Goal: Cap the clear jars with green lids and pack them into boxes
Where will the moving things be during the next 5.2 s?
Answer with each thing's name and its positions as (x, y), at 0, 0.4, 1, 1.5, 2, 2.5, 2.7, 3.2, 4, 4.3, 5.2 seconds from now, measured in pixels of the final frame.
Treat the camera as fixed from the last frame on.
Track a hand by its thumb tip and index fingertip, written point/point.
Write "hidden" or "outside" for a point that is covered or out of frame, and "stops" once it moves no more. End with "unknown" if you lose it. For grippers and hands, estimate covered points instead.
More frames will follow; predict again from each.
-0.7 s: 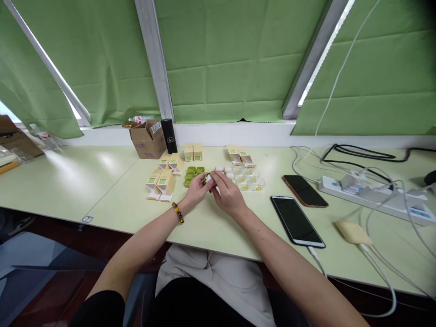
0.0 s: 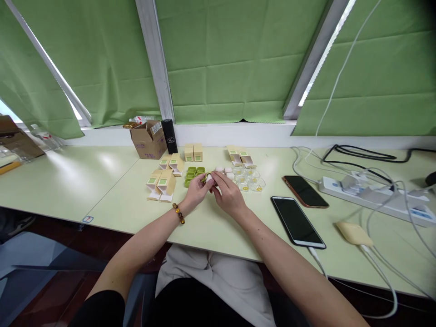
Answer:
green plastic lid: (207, 177) (213, 179) (215, 179) (211, 175) (208, 173) (198, 168) (194, 167) (194, 167) (196, 167) (205, 170) (208, 172)
small white rounded insert: (210, 180) (209, 176) (212, 178) (215, 180) (211, 177) (202, 171) (197, 170) (198, 170) (201, 169) hidden hidden
clear plastic jar: (260, 185) (260, 185) (260, 185) (260, 185) (255, 185) (222, 174) (215, 174) (215, 179) stops
left hand: (215, 179)/(214, 178) (204, 172)/(217, 181) (212, 179)/(218, 177) (211, 180)/(212, 171) (208, 177)/(209, 170) (197, 169)/(201, 169) (193, 167)/(196, 169) (194, 169)/(196, 166) (199, 171)/(194, 162) (205, 175)/(202, 163) (207, 177)/(206, 167)
right hand: (214, 185)/(209, 171) (215, 185)/(215, 175) (220, 179)/(220, 168) (229, 174)/(224, 171) (265, 186)/(260, 186) (227, 171)/(228, 172) (222, 173)/(222, 171) (217, 176)/(216, 170) (212, 180)/(216, 172) (218, 174)/(217, 178) (218, 177)/(219, 176)

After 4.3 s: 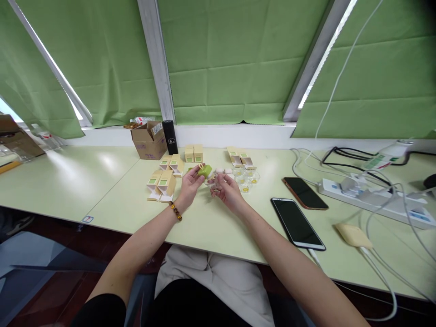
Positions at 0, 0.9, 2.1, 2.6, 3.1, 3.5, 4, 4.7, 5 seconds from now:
green plastic lid: (205, 171) (208, 173) (212, 174) (212, 176) (212, 177) (212, 182) (211, 188) stops
clear plastic jar: (213, 181) (215, 180) (213, 178) (212, 179) (212, 181) (211, 186) (211, 191) (210, 194) (210, 195)
left hand: (205, 175)/(202, 164) (208, 178)/(206, 168) (210, 177)/(206, 169) (211, 178)/(208, 172) (210, 180)/(208, 171) (190, 172)/(187, 165) (196, 180)/(191, 172) (196, 177)/(195, 172) (199, 178)/(200, 173)
right hand: (218, 175)/(217, 179) (218, 178)/(219, 177) (218, 178)/(220, 170) (215, 179)/(215, 171) (209, 184)/(216, 175) (210, 191)/(211, 178) (212, 196)/(209, 184) (213, 200)/(208, 184) (226, 173)/(223, 167)

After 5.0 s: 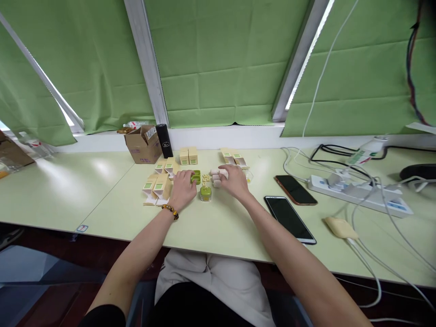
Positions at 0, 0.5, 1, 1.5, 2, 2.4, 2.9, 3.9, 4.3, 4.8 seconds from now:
pale yellow carton with green label: (226, 156) (227, 155) (211, 142) (194, 163) (212, 183) (208, 184) (209, 174) (209, 178) stops
left hand: (194, 180)/(195, 175) (194, 179)/(197, 176) (194, 170)/(193, 165) (195, 171)/(190, 159) (207, 187)/(205, 172) (205, 190)/(202, 187) (207, 184)/(195, 165) (207, 185)/(204, 168) (206, 181)/(203, 167) (207, 183)/(207, 174)
right hand: (221, 174)/(218, 168) (226, 164)/(225, 164) (215, 159)/(210, 152) (211, 191)/(203, 186) (215, 185)/(216, 169) (217, 189)/(214, 184) (215, 180)/(223, 165) (217, 184)/(215, 172) (214, 183)/(212, 173) (213, 180)/(213, 174)

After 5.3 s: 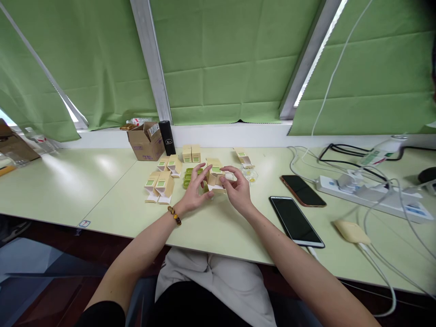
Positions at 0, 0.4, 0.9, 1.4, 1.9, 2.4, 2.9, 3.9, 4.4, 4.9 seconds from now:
green plastic lid: (209, 192) (209, 192) (209, 192) (209, 192) (209, 192) (209, 192) (209, 192) (213, 192) (232, 170) (231, 170)
clear plastic jar: (209, 197) (209, 197) (209, 197) (209, 197) (209, 197) (209, 197) (209, 197) (213, 196) (230, 173) (229, 173)
pale yellow carton with green label: (215, 175) (210, 174) (209, 174) (208, 174) (210, 172) (210, 169) (199, 161) (202, 175) (211, 186) (214, 191)
left hand: (215, 193)/(213, 166) (209, 182)/(207, 169) (208, 181)/(205, 170) (208, 180)/(204, 171) (211, 183)/(206, 171) (210, 182)/(206, 171) (202, 174)/(196, 162) (202, 182)/(195, 171) (208, 194)/(207, 181) (214, 189)/(209, 176)
right hand: (220, 176)/(220, 170) (216, 181)/(215, 172) (215, 185)/(214, 173) (213, 186)/(213, 175) (215, 183)/(215, 174) (216, 182)/(215, 172) (211, 195)/(205, 180) (216, 197)/(214, 188) (230, 174)/(232, 166) (229, 174)/(232, 164)

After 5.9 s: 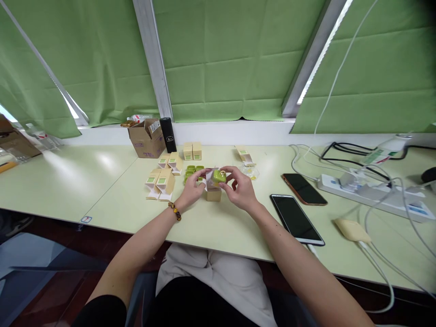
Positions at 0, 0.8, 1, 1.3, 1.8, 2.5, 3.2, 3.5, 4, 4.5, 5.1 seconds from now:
green plastic lid: (219, 176) (214, 186) (213, 187) (213, 188) (213, 188) hidden hidden hidden hidden hidden hidden
left hand: (204, 185)/(212, 171) (204, 186)/(212, 170) (204, 186)/(212, 170) (204, 185)/(211, 170) (207, 182)/(209, 171) (207, 186)/(208, 181) (208, 187)/(209, 186) (208, 190)/(208, 189) (209, 192)/(208, 193) (204, 180)/(208, 180) (204, 181)/(202, 189)
right hand: (221, 183)/(220, 171) (217, 183)/(214, 186) (216, 184)/(214, 187) (217, 182)/(214, 185) (221, 181)/(223, 174) (219, 184)/(218, 176) (218, 186)/(217, 188) (216, 188)/(217, 192) (216, 191)/(217, 194) (221, 195)/(217, 184) (229, 186)/(223, 175)

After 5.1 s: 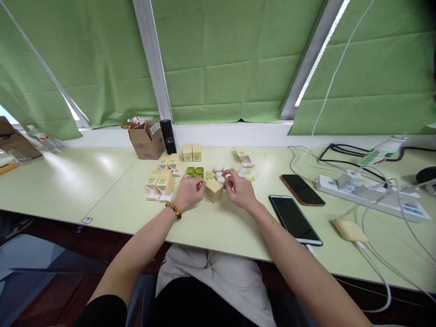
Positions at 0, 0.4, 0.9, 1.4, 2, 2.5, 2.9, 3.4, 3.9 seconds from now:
pale yellow carton with green label: (213, 190) (212, 190) (212, 182) (208, 166) (206, 152) (206, 151) stops
left hand: (203, 182)/(202, 190) (211, 185)/(209, 175) (211, 183)/(218, 169) (208, 155)/(213, 148) (215, 165)/(215, 159) (218, 157)/(213, 150) (219, 155)/(213, 151) (214, 154)/(217, 152) (185, 180)/(186, 180)
right hand: (228, 187)/(222, 176) (230, 185)/(226, 180) (230, 184)/(225, 179) (224, 191)/(217, 184) (220, 195)/(213, 187) (220, 196)/(212, 189) (220, 197)/(211, 190) (218, 197)/(211, 194) (212, 197)/(210, 199)

